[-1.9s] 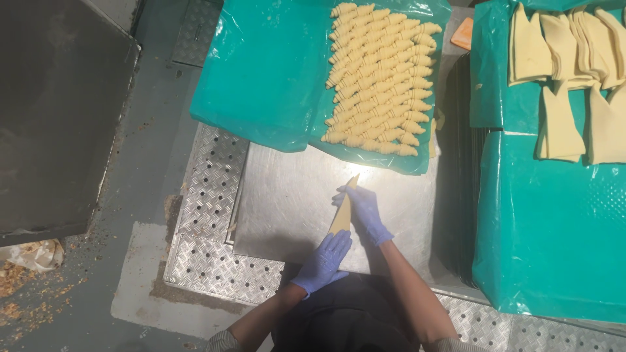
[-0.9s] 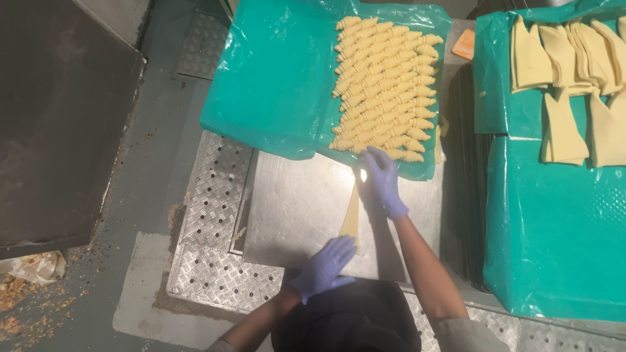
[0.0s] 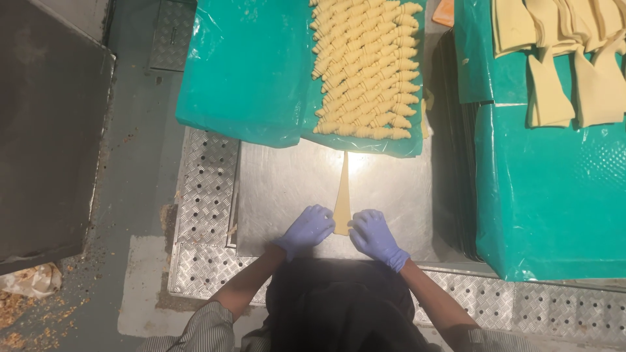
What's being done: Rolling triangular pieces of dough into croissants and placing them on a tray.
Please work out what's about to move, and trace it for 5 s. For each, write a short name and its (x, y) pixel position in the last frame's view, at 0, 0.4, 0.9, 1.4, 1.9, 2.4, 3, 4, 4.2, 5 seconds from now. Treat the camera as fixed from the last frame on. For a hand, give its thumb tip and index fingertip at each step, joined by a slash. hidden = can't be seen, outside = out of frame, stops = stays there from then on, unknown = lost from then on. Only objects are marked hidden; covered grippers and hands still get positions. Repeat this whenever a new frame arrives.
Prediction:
left hand: (332, 231)/(329, 230) (332, 230)/(335, 214) (336, 238)/(334, 231) (338, 231)/(334, 228) (338, 230)/(338, 220) (337, 233)/(338, 228) (340, 232)/(340, 226) (340, 223)/(341, 214) (340, 220)/(341, 211) (342, 214)/(344, 198)
right hand: (351, 234)/(350, 227) (353, 233)/(351, 224) (346, 242)/(350, 232) (346, 232)/(350, 227) (344, 236)/(346, 230) (345, 234)/(347, 230) (345, 232)/(346, 225) (345, 224)/(345, 215) (345, 221)/(345, 211) (345, 212)/(344, 202)

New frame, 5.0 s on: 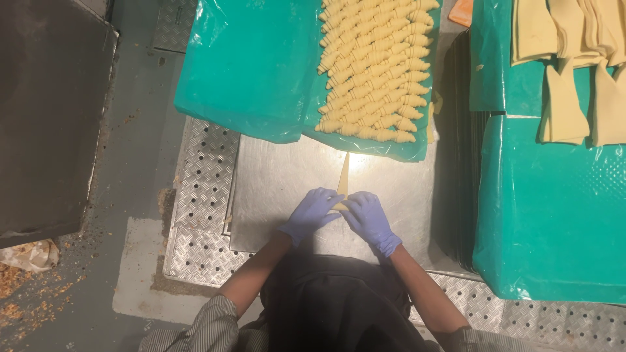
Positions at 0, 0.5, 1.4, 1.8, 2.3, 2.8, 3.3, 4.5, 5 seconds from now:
dough triangle rolled into a croissant: (341, 199) (349, 193) (370, 208) (372, 204) (374, 207) (373, 205) (372, 203) (372, 194) (316, 72)
left hand: (339, 215)/(343, 199) (343, 202)/(346, 192) (363, 219)/(372, 203) (370, 221)/(378, 203) (369, 220)/(377, 201) (370, 218)/(380, 199) (373, 218)/(381, 198) (366, 198)/(374, 184) (323, 75)/(317, 61)
right hand: (342, 212)/(343, 202) (350, 205)/(355, 176) (376, 222)/(374, 186) (379, 223)/(378, 187) (384, 218)/(383, 183) (384, 216)/(383, 184) (382, 216)/(382, 182) (383, 190)/(385, 161) (404, 168)/(411, 146)

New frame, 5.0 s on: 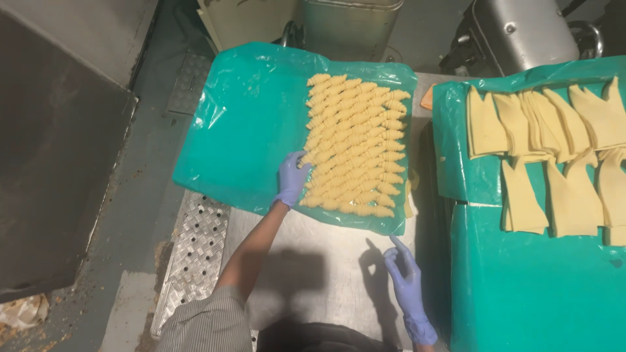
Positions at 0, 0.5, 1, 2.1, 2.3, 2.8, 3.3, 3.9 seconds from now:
dough triangle rolled into a croissant: (524, 201) (524, 201) (524, 201) (374, 262) (337, 283) (332, 306) (321, 310) (323, 298)
left hand: (312, 166)/(307, 154) (311, 162)/(308, 151) (334, 231)/(334, 225) (363, 283)/(375, 264) (333, 287)/(341, 272) (322, 321)/(333, 308) (312, 341)/(313, 338) outside/(325, 323)
right hand: (384, 259)/(391, 237) (383, 265)/(385, 246) (554, 245)/(583, 217) (401, 294)/(397, 288) (349, 329)/(351, 323) (332, 298)/(318, 300) (318, 300)/(312, 300) (321, 283)/(315, 284)

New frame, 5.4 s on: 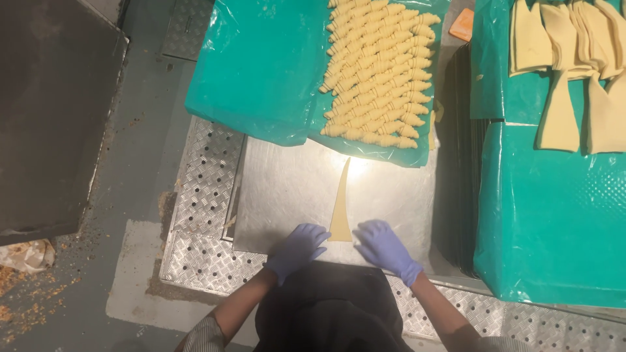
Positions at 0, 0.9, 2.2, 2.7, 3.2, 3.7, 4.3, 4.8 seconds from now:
dough triangle rolled into a croissant: (340, 211) (342, 216) (339, 200) stops
left hand: (326, 250)/(328, 231) (336, 242)/(340, 234) (335, 230)/(332, 225) (335, 229)/(333, 224) (332, 224)/(332, 220) stops
right hand: (357, 239)/(357, 224) (349, 242)/(347, 235) (342, 230)/(347, 225) (342, 232)/(344, 227) (343, 228)/(344, 223) stops

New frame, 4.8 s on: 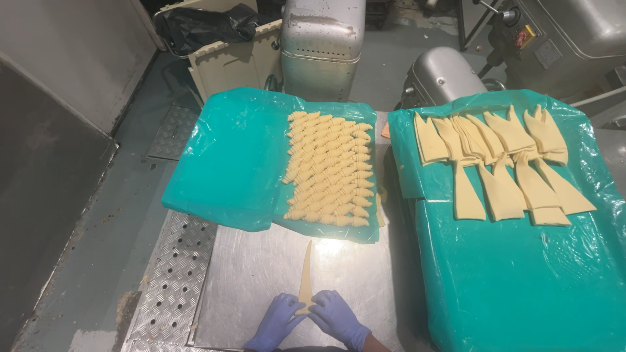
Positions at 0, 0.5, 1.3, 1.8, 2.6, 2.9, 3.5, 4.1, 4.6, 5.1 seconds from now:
dough triangle rolled into a croissant: (305, 286) (306, 288) (305, 289) (305, 291) (313, 286) (320, 285) (329, 285) (336, 277) (346, 277) (345, 271)
left hand: (304, 315)/(303, 308) (304, 316)/(303, 308) (304, 314)/(303, 305) (304, 312)/(303, 302) (307, 284)/(312, 281) (315, 290)/(325, 281) (322, 291)/(330, 279) (331, 286)/(336, 272) (339, 284)/(345, 268) (341, 283)/(348, 265)
right hand: (309, 317)/(311, 311) (310, 317)/(311, 310) (310, 314)/(309, 305) (309, 312)/(309, 302) (318, 290)/(319, 258) (324, 288)/(322, 258) (333, 291)/(329, 259) (338, 284)/(335, 253) (350, 286)/(349, 253) (349, 285)/(349, 252)

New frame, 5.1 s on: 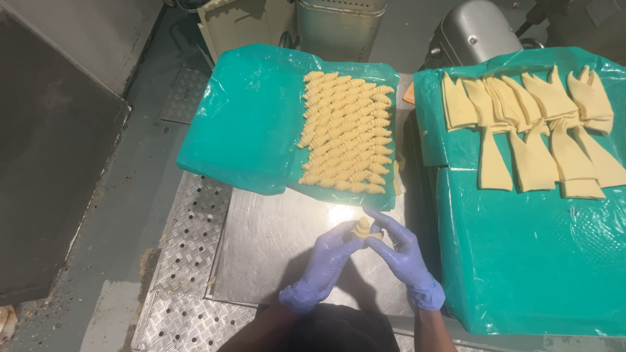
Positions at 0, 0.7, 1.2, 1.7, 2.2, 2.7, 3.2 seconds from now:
dough triangle rolled into a croissant: (363, 229) (361, 231) (361, 231) (361, 230) (355, 220) (309, 146) (315, 147)
left hand: (359, 240)/(367, 222) (359, 242)/(365, 224) (358, 238)/(361, 218) (359, 235)/(364, 218) (350, 222)/(354, 212) (312, 153)/(308, 143) (315, 156)/(313, 141)
right hand: (366, 242)/(368, 210) (369, 239)/(371, 208) (369, 236)/(372, 206) (369, 229)/(371, 202) (363, 216)/(368, 191) (388, 212)/(395, 193) (397, 236)/(400, 220)

